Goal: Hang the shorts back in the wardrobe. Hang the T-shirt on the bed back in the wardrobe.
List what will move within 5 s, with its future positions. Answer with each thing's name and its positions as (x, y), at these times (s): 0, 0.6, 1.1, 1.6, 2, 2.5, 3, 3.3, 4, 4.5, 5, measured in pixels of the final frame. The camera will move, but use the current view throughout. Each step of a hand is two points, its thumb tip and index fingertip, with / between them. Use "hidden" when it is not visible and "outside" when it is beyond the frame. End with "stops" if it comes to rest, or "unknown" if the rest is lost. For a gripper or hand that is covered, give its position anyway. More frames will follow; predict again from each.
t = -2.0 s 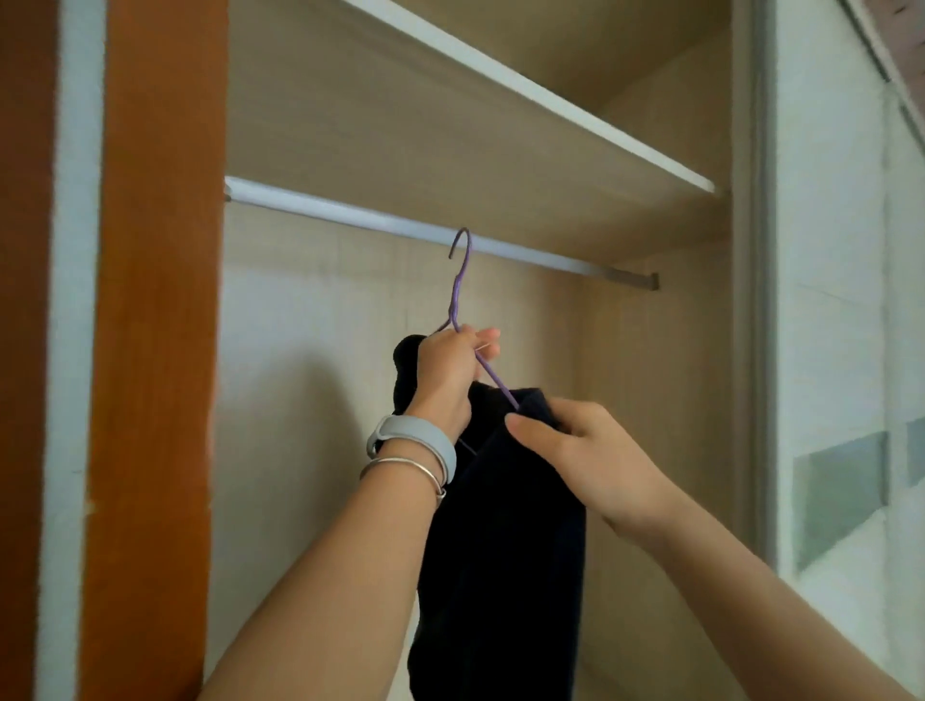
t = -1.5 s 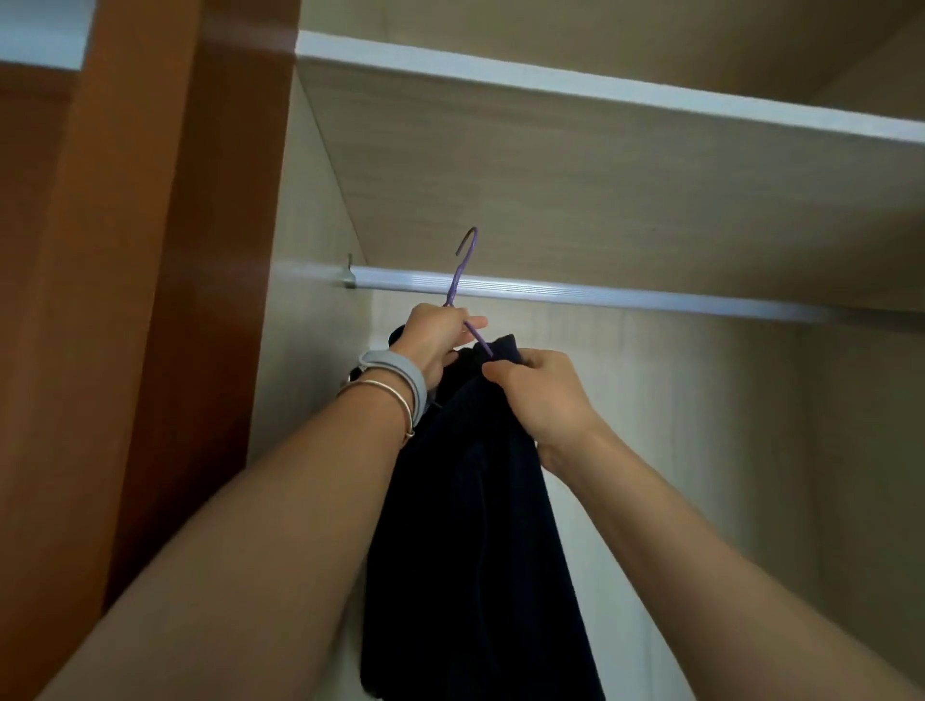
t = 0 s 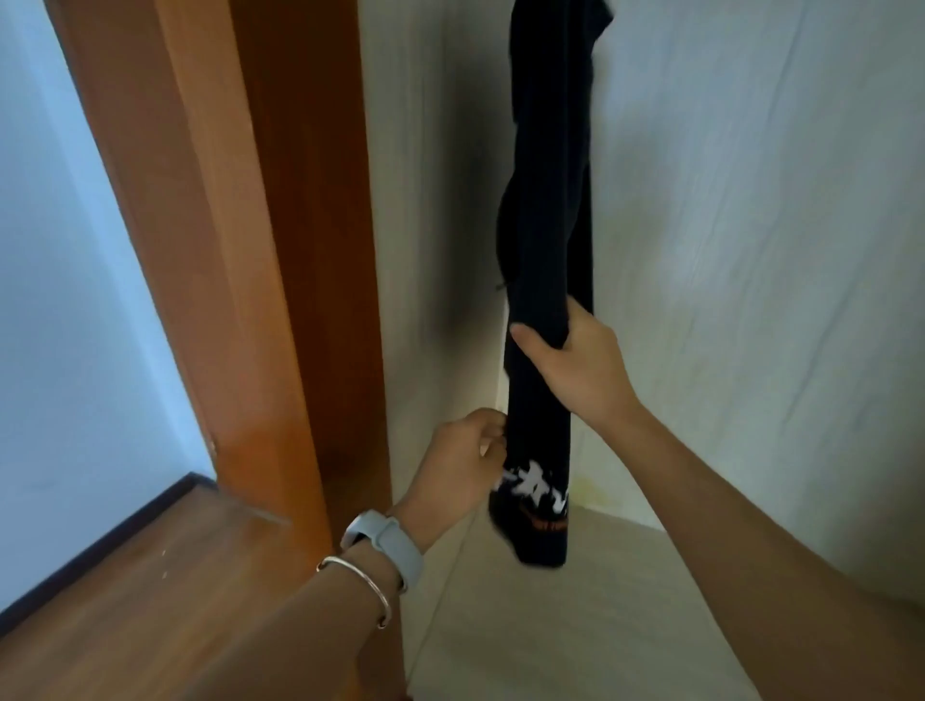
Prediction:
left hand: (496, 435)/(509, 423) outside outside outside unknown
right hand: (512, 319)/(526, 291) outside outside outside outside unknown

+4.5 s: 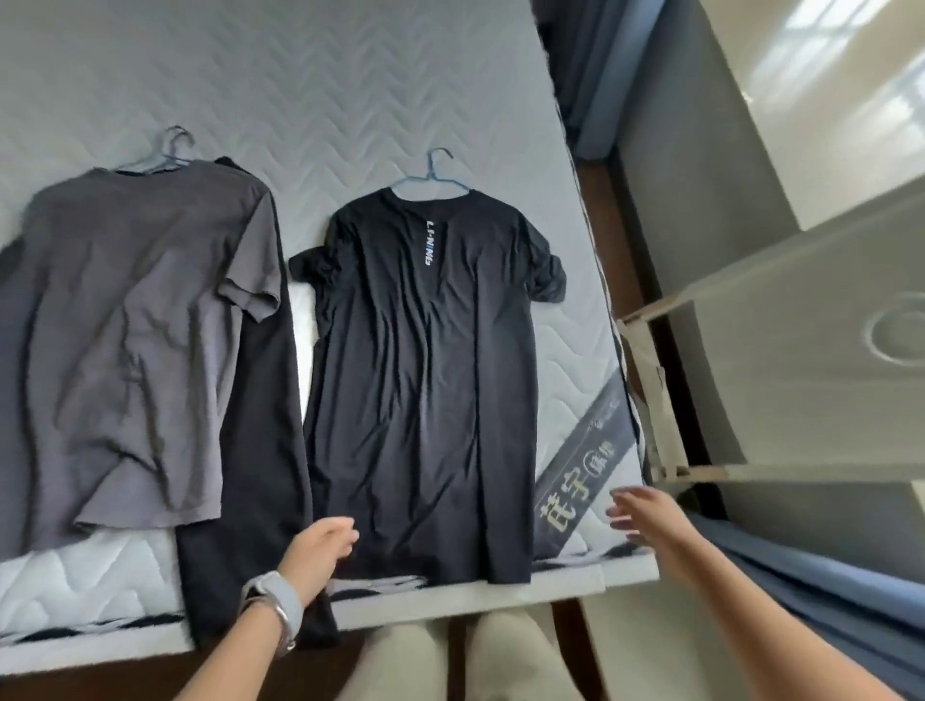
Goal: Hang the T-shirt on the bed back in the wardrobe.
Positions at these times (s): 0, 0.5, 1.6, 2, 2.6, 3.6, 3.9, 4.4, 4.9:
black Li-Ning T-shirt on blue hanger: (426, 383) (426, 383) (434, 306) (436, 297) (416, 336) hidden hidden hidden hidden
left hand: (346, 540)/(352, 531) (425, 288)/(409, 272) (419, 289)/(413, 275) (419, 289)/(413, 274) (384, 205)/(406, 215) unknown
right hand: (616, 497)/(606, 500) (501, 240)/(502, 247) (444, 198)/(457, 199) (424, 178)/(430, 189) (394, 234)/(374, 240) unknown

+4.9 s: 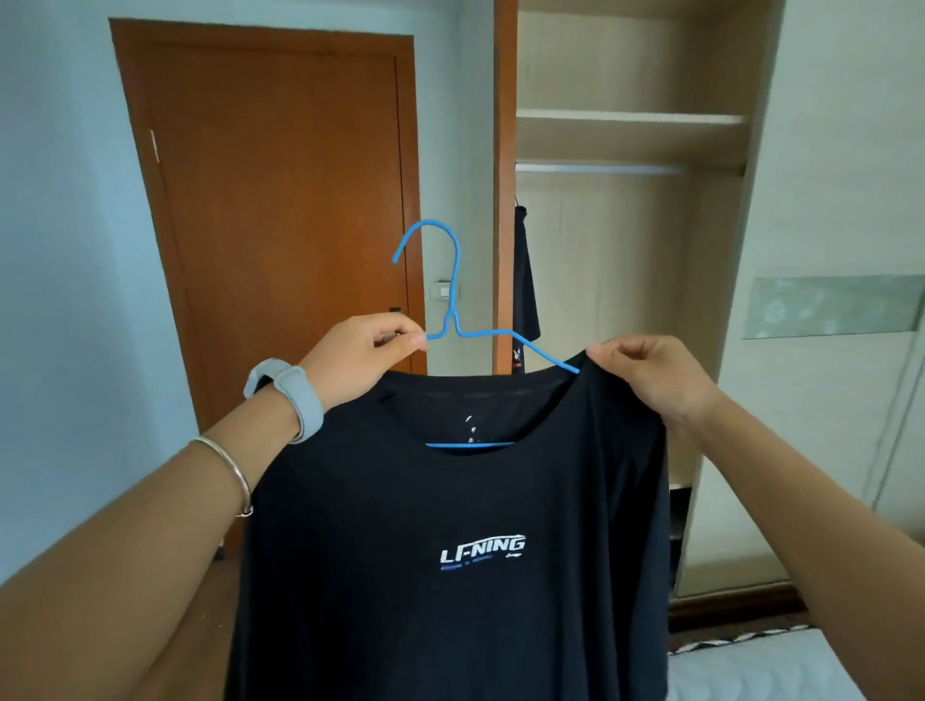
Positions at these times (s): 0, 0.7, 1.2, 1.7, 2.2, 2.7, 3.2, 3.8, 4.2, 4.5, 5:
black Li-Ning T-shirt on blue hanger: (470, 571) (490, 456) (577, 403) (604, 355) (645, 331) (637, 302) (603, 271) (602, 255) (632, 265) (641, 276) (637, 279)
left hand: (421, 330)/(433, 346) (494, 315)/(500, 323) (561, 298)/(568, 296) (593, 272)/(601, 273) (623, 257)/(613, 271) (641, 232)/(638, 244) (594, 198)/(595, 207) (616, 179)/(618, 186) (643, 196)/(644, 200) (651, 198)/(653, 203) (608, 341)/(605, 343)
right hand: (581, 344)/(580, 365) (524, 320)/(522, 327) (594, 296)/(589, 298) (623, 270)/(620, 270) (673, 256)/(675, 266) (645, 237)/(645, 243) (625, 222)/(627, 232) (622, 196)/(619, 200) (648, 205)/(646, 210) (657, 208)/(656, 214) (652, 327)/(655, 326)

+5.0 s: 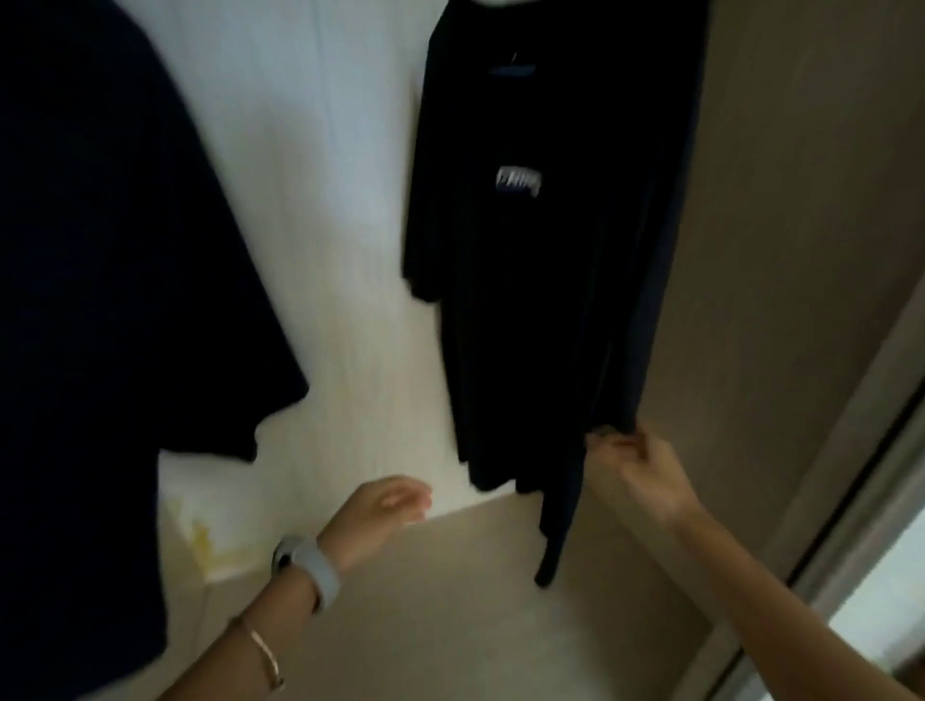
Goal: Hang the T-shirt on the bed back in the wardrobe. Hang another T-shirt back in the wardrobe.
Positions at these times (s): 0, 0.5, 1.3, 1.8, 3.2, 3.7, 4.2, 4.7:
black Li-Ning T-shirt on blue hanger: (542, 253) (505, 307) stops
left hand: (444, 506)/(435, 507) outside unknown
right hand: (585, 439)/(592, 420) outside unknown

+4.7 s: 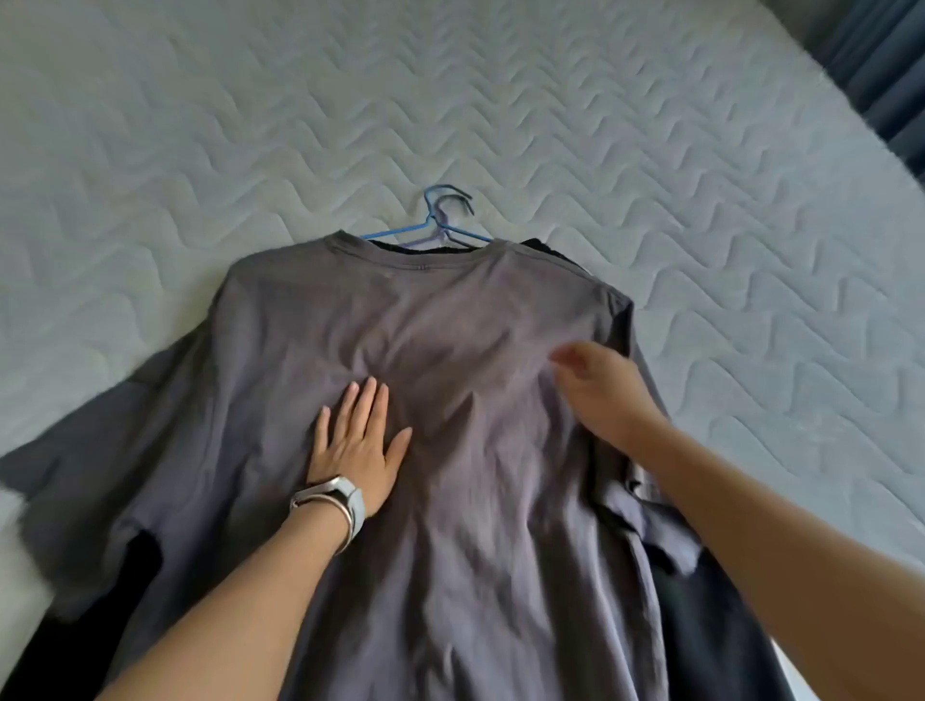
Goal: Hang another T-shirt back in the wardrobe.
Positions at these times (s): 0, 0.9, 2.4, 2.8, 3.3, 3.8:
gray cat T-shirt on blue hanger: (434, 463) (421, 521) hidden hidden hidden hidden
left hand: (406, 425)/(379, 385) (408, 407)/(405, 389) unknown
right hand: (557, 365)/(550, 356) (487, 258)/(487, 287) unknown

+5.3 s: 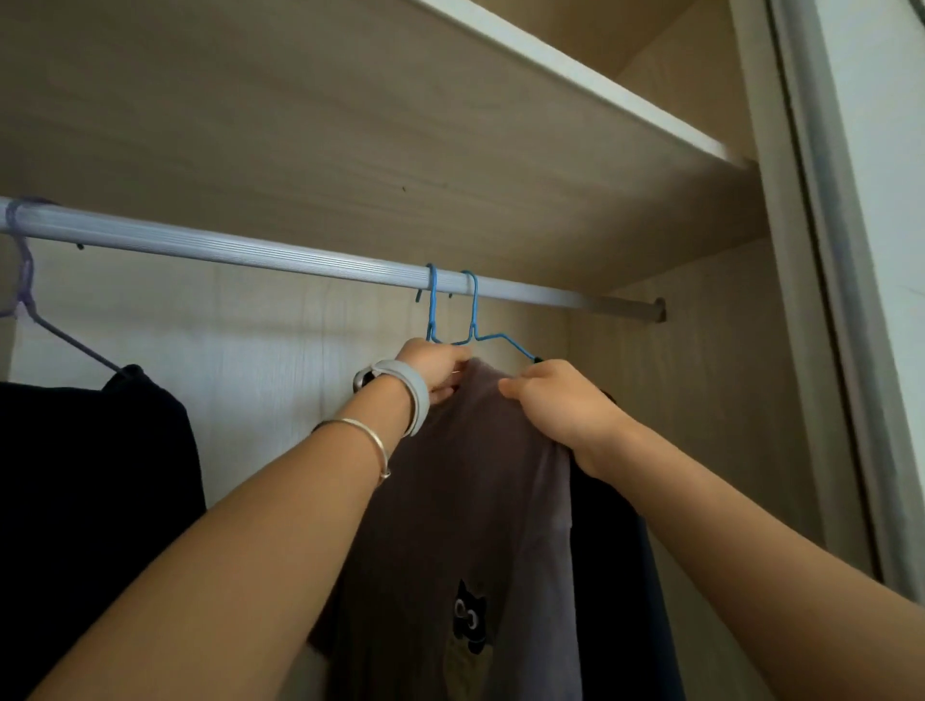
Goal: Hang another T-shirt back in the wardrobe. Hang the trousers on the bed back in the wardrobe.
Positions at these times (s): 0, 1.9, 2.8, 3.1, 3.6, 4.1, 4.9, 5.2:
gray cat T-shirt on blue hanger: (470, 556) (566, 694) hidden hidden hidden hidden hidden hidden
left hand: (473, 354)/(474, 357) outside unknown
right hand: (500, 383)/(498, 399) outside unknown

